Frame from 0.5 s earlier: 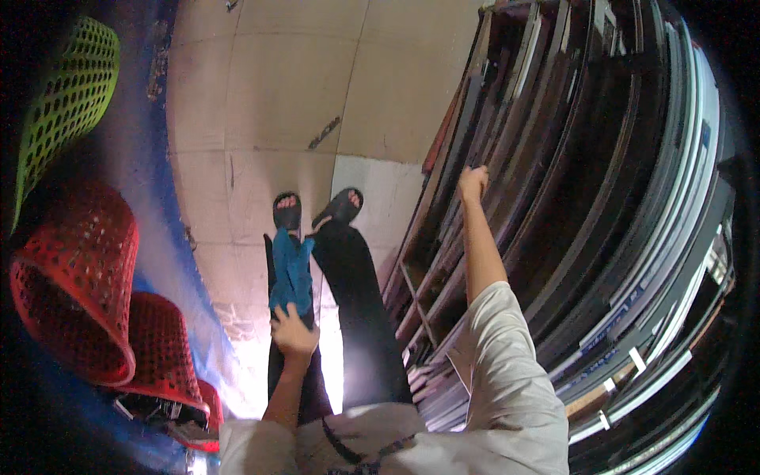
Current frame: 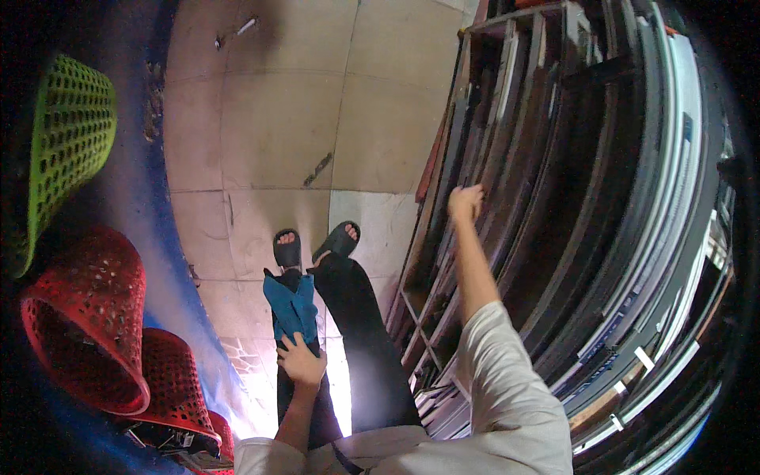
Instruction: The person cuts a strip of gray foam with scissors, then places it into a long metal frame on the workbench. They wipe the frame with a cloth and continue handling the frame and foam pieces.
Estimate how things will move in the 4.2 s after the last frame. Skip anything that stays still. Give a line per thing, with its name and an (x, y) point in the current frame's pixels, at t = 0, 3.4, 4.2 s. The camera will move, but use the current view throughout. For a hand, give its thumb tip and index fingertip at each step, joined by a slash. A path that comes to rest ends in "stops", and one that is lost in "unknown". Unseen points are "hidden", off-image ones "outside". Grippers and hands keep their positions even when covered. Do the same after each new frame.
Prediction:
blue cloth: (292, 309) outside (313, 440)
left hand: (318, 351)/(297, 339) outside (362, 445)/(362, 436)
right hand: (460, 193)/(476, 188) outside (315, 447)/(313, 442)

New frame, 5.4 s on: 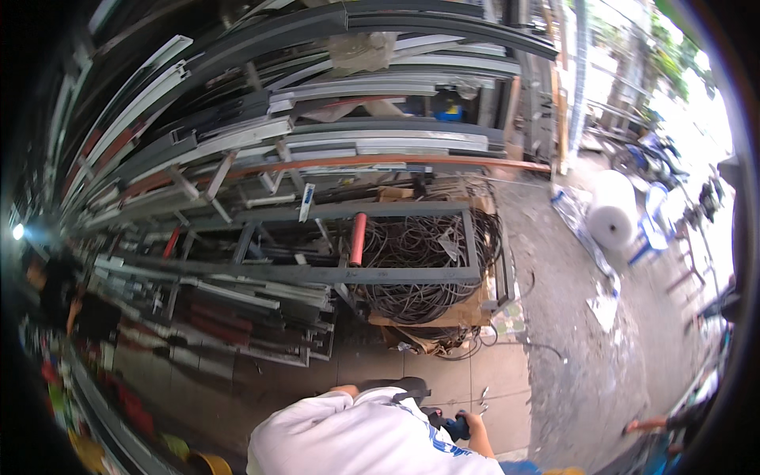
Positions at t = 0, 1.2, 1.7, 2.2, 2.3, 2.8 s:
blue cloth: (457, 426) (616, 338) (595, 246) (554, 197) (545, 188) (502, 148)
left hand: (360, 399)/(356, 396) (528, 340)/(521, 349) (541, 225)/(536, 230) (538, 232)/(534, 240) (548, 243)/(548, 252) (518, 180)/(507, 185)
right hand: (455, 414)/(458, 416) (618, 327)/(616, 328) (595, 241)/(593, 243) (579, 207)/(579, 209) (573, 194)/(572, 197) (505, 149)/(501, 150)

